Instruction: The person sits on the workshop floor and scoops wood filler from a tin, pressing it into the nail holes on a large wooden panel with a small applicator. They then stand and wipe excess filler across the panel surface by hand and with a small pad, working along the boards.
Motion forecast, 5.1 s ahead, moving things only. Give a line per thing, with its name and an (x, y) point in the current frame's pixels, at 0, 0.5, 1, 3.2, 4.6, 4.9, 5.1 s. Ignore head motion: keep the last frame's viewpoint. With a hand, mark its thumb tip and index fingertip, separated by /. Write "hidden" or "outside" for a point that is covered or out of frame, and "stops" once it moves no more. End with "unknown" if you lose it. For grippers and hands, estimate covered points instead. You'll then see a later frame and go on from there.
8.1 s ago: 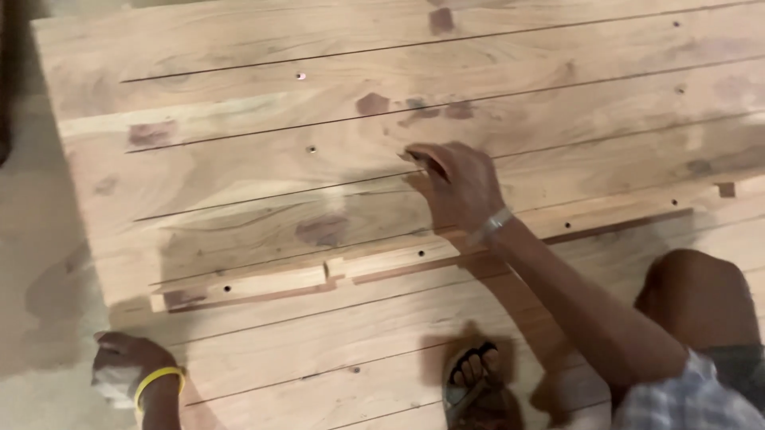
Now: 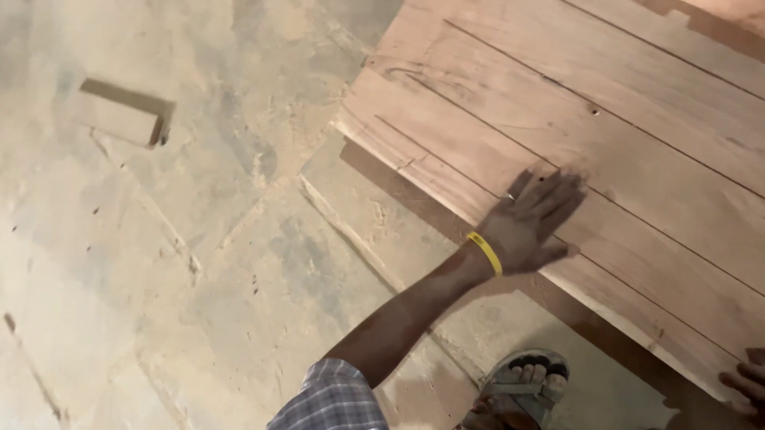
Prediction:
left hand: (567, 248)/(576, 188) (340, 53)/(338, 79) (326, 76)/(322, 86) (385, 189)/(370, 124) unknown

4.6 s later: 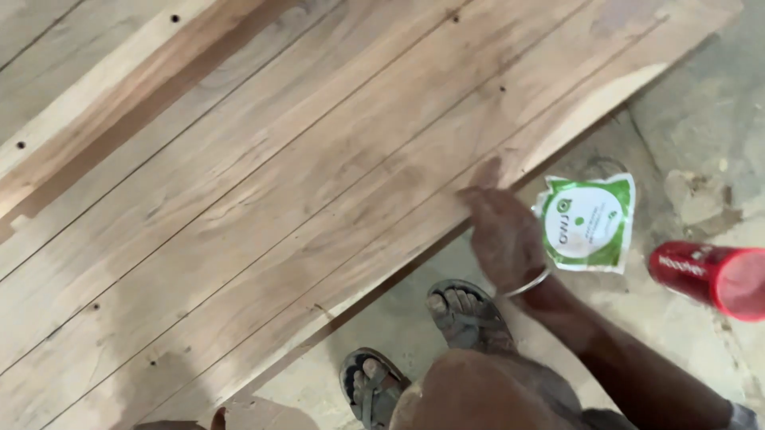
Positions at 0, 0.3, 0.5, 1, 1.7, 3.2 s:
small flat filler scraper: hidden (444, 246) (431, 252) (403, 174) (396, 151) (324, 284)
right hand: (477, 205)/(465, 189) (449, 257)/(435, 244) (439, 259)/(425, 240) (399, 171)/(393, 171) (397, 151)/(396, 150) (315, 278)/(321, 276)

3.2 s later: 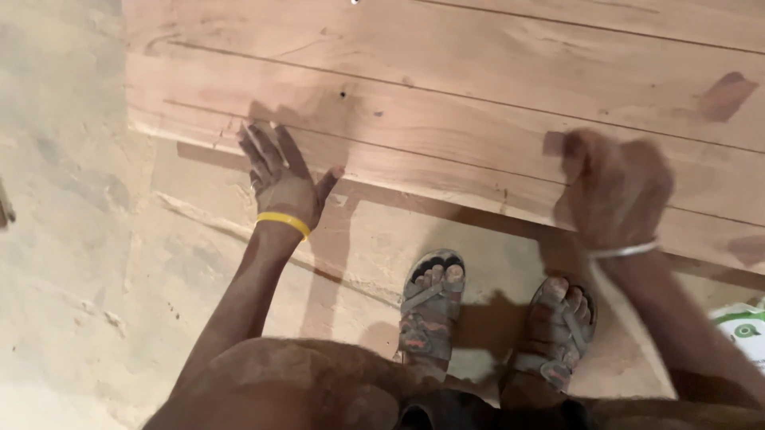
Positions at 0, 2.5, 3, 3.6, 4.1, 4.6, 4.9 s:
small flat filler scraper: (569, 148) (720, 272) (488, 157) (414, 134) hidden hidden hidden
left hand: (342, 169)/(273, 125) (308, 144)/(287, 98) (200, 107)/(148, 95) (204, 111)/(155, 103) (201, 109)/(154, 102) (198, 108)/(145, 95) (195, 104)/(143, 91)
right hand: (570, 136)/(574, 139) (728, 277)/(734, 251) (517, 177)/(482, 173) (439, 156)/(410, 152) (413, 158)/(391, 149) (381, 140)/(365, 124) (425, 149)/(417, 138)

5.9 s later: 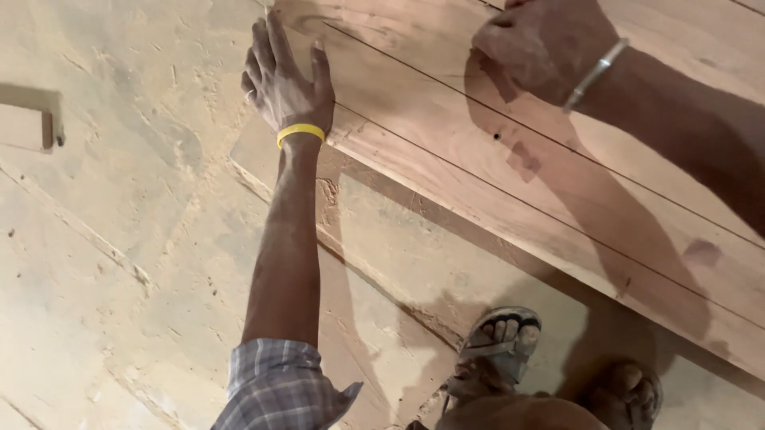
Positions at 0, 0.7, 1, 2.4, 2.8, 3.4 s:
small flat filler scraper: hidden hidden hidden (645, 241) outside outside
left hand: (317, 46)/(267, 9) (313, 47)/(264, 26) (314, 48)/(266, 26) (309, 30)/(264, 7) (306, 33)/outside (610, 333)/(667, 298)
right hand: (491, 55)/(494, 59) (493, 66)/(487, 54) (532, 98)/(506, 95) (651, 256)/(631, 259) unknown

